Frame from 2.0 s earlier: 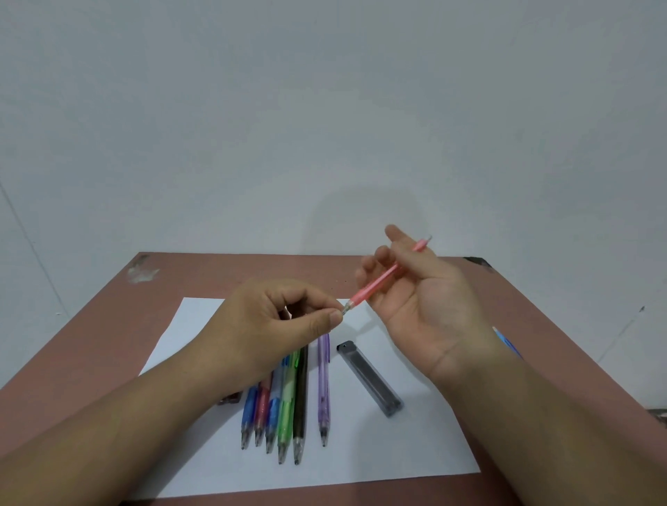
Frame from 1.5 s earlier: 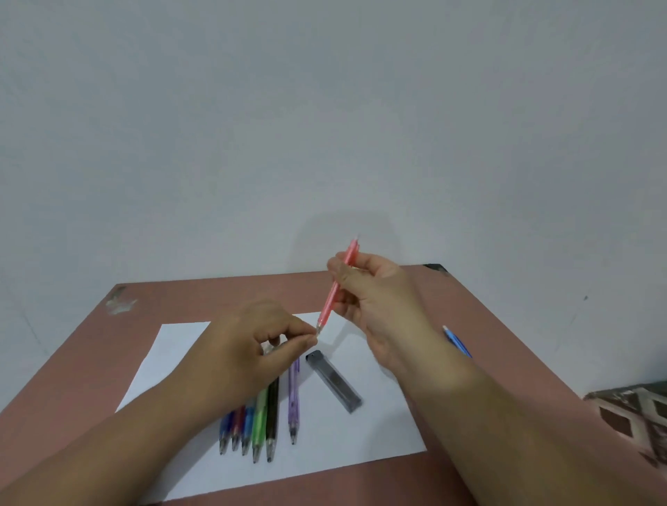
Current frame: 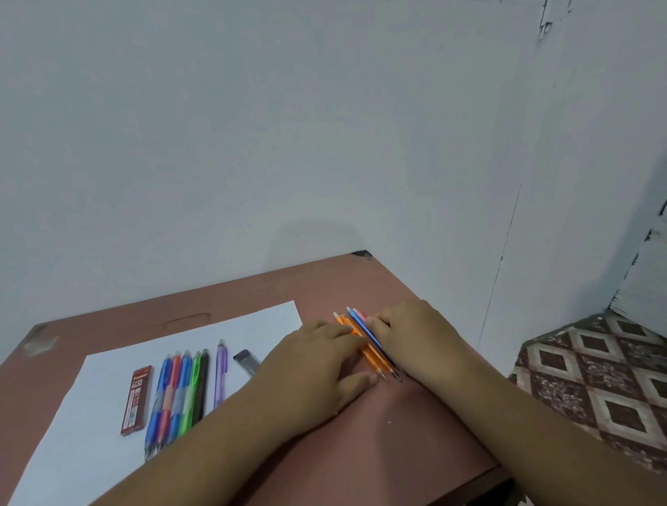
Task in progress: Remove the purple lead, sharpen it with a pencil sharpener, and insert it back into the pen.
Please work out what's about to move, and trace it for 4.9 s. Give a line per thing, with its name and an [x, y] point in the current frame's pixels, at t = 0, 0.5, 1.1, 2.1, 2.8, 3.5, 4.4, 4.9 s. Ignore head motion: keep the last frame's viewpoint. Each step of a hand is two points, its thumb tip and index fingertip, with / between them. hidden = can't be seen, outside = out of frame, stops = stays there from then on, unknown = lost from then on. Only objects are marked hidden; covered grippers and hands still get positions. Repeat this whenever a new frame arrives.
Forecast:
pink mechanical pencil: [377, 339] [371, 338] [330, 338] stops
purple mechanical pencil: [220, 376] [220, 376] [220, 376] [196, 360] [172, 302] [159, 326] [151, 337] [152, 337]
small clear pencil cap: [222, 341] [222, 341] [222, 341] hidden hidden [186, 323] hidden hidden
left hand: [377, 370]/[376, 334] [340, 362]/[339, 326] [183, 383]/[202, 349] [171, 371]/[182, 347] [182, 325]/[187, 312] [176, 321]/[178, 312] [180, 334]/[185, 318] [181, 336]/[186, 319]
right hand: [370, 313]/[382, 342] [366, 306]/[367, 316] [239, 392]/[230, 330] [211, 348]/[199, 351] [181, 308]/[179, 314] [177, 329]/[176, 317] [245, 319]/[243, 321] [220, 314]/[214, 305]

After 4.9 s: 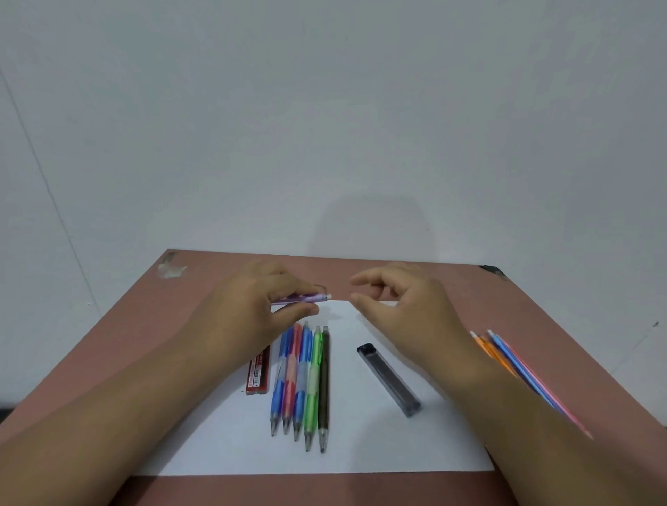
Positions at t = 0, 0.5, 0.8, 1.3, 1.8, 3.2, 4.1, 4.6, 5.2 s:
purple mechanical pencil: [291, 299] [294, 301] [316, 285] [340, 289] [342, 298] stops
clear lead case with black flip lid: [389, 380] [389, 380] [389, 380] [389, 380] [389, 380] [384, 355] [349, 322] [342, 315] [358, 279]
left hand: [315, 307]/[320, 289] [322, 307]/[327, 290] [304, 292]/[307, 271] [290, 292]/[296, 284] [298, 291]/[301, 289] [321, 306]/[324, 290] [325, 296]/[339, 281] [319, 278]/[335, 277] [315, 291]/[338, 278]
right hand: [356, 295]/[352, 284] [336, 296]/[333, 297] [365, 277]/[363, 280] [388, 278]/[384, 290] [390, 290]/[400, 311] [364, 340]/[382, 340] [347, 332]/[334, 304] [345, 328]/[330, 301] [371, 283]/[349, 264]

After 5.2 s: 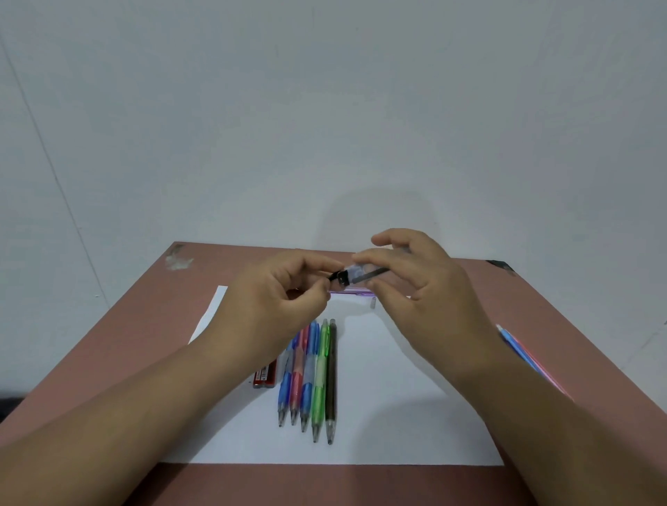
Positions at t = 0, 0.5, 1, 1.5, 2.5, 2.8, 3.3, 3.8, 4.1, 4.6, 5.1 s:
left hand: [323, 283]/[346, 270] [322, 291]/[345, 278] [325, 291]/[343, 284] [314, 281]/[335, 281] [314, 273]/[337, 282] stops
right hand: [379, 276]/[357, 256] [378, 280]/[351, 251] [382, 284]/[347, 265] [393, 280]/[354, 250] [388, 275]/[367, 208] [391, 279]/[357, 240] [380, 276]/[363, 211] [382, 276]/[364, 214] [381, 275]/[362, 216] [385, 278]/[353, 247] [385, 276]/[358, 228]

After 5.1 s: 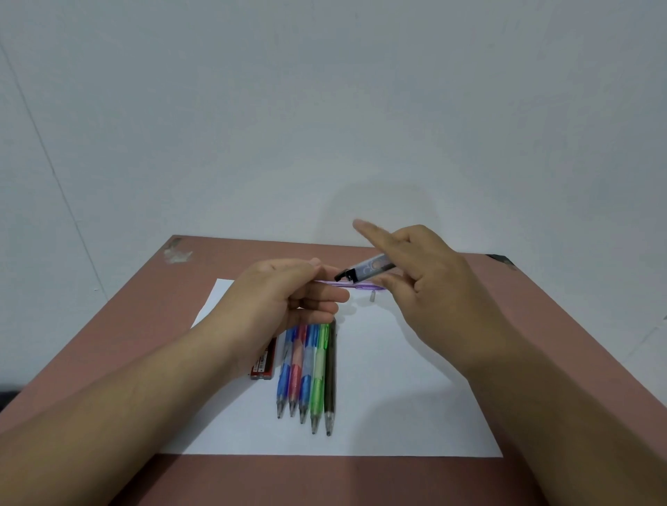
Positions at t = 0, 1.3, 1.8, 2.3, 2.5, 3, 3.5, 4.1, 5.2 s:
left hand: [314, 264]/[336, 279] [317, 265]/[339, 280] [314, 266]/[334, 274] [333, 285]/[338, 289] [341, 288]/[342, 289] [340, 281]/[337, 294] [337, 281]/[337, 285] [332, 270]/[333, 277] [319, 253]/[323, 247]
right hand: [385, 268]/[358, 220] [382, 271]/[356, 226] [385, 268]/[364, 214] [379, 271]/[359, 247] [375, 274]/[354, 249] [373, 277]/[355, 250] [377, 272]/[358, 243] [376, 268]/[361, 237] [365, 267]/[355, 245]

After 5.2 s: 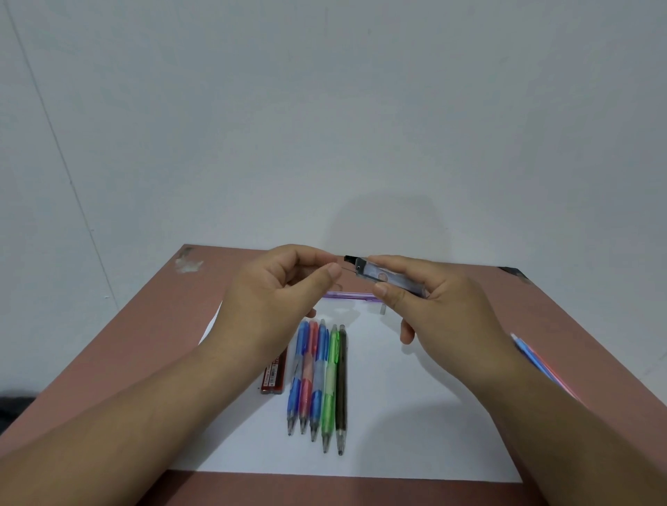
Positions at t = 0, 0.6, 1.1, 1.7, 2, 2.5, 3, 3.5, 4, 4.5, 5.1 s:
clear lead case with black flip lid: [390, 278] [390, 278] [390, 279] [393, 278] [392, 278] [390, 282] [383, 286] [371, 292] [391, 284] [388, 288] [388, 280]
thin pencil lead: [349, 271] [347, 273] [341, 269] [324, 250] [331, 257] [330, 270] [337, 284] [343, 298] [350, 312] [363, 345] [361, 346]
left hand: [332, 265]/[335, 260] [327, 260]/[329, 269] [318, 252]/[321, 270] [288, 237]/[300, 251] [300, 247]/[308, 255] [309, 257]/[314, 265] [318, 256]/[324, 265] [329, 264]/[332, 271] [335, 291]/[341, 299] [347, 313]/[355, 324] [350, 279]/[360, 284]
right hand: [377, 280]/[368, 259] [378, 283]/[365, 254] [380, 284]/[368, 255] [379, 281]/[372, 258] [380, 279]/[373, 257] [381, 282]/[375, 266] [369, 287]/[377, 274] [363, 298]/[365, 285] [384, 288]/[382, 269] [379, 291]/[376, 273] [392, 290]/[373, 266]

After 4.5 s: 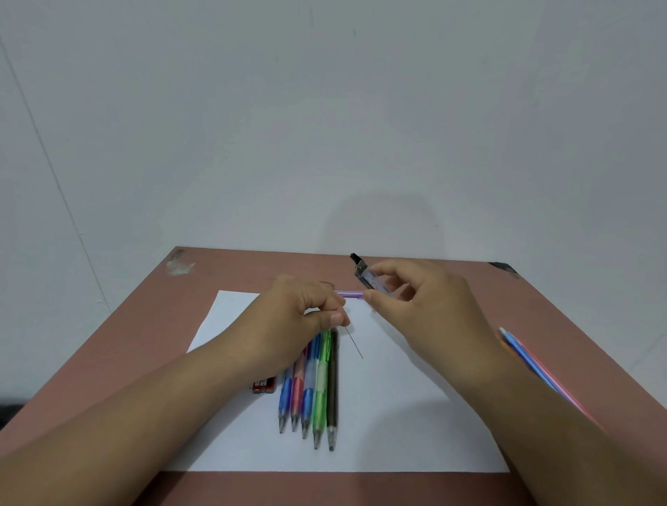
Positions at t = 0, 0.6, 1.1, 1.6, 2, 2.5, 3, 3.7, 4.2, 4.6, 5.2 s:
clear lead case with black flip lid: [377, 286] [378, 278] [371, 275] [373, 275] [380, 276] [376, 279] [385, 276] [381, 283] [387, 279] [394, 274] [372, 287]
thin pencil lead: hidden hidden hidden hidden hidden hidden [343, 280] [341, 275] [339, 271] [330, 261] [320, 264]
left hand: [338, 311]/[346, 322] [339, 277]/[349, 282] [333, 293]/[346, 292] [331, 292]/[345, 292] [337, 294]/[340, 289] [337, 287]/[341, 293] [322, 274]/[329, 283] [334, 276]/[336, 270] [319, 264]/[320, 271] [296, 248]/[303, 261] [295, 252]/[301, 252]
right hand: [368, 289]/[366, 271] [381, 287]/[362, 264] [386, 284]/[359, 245] [381, 292]/[360, 270] [385, 282]/[364, 258] [373, 287]/[360, 259] [379, 282]/[370, 255] [370, 287]/[364, 264] [377, 282]/[372, 259] [384, 275]/[381, 254] [362, 284]/[370, 258]

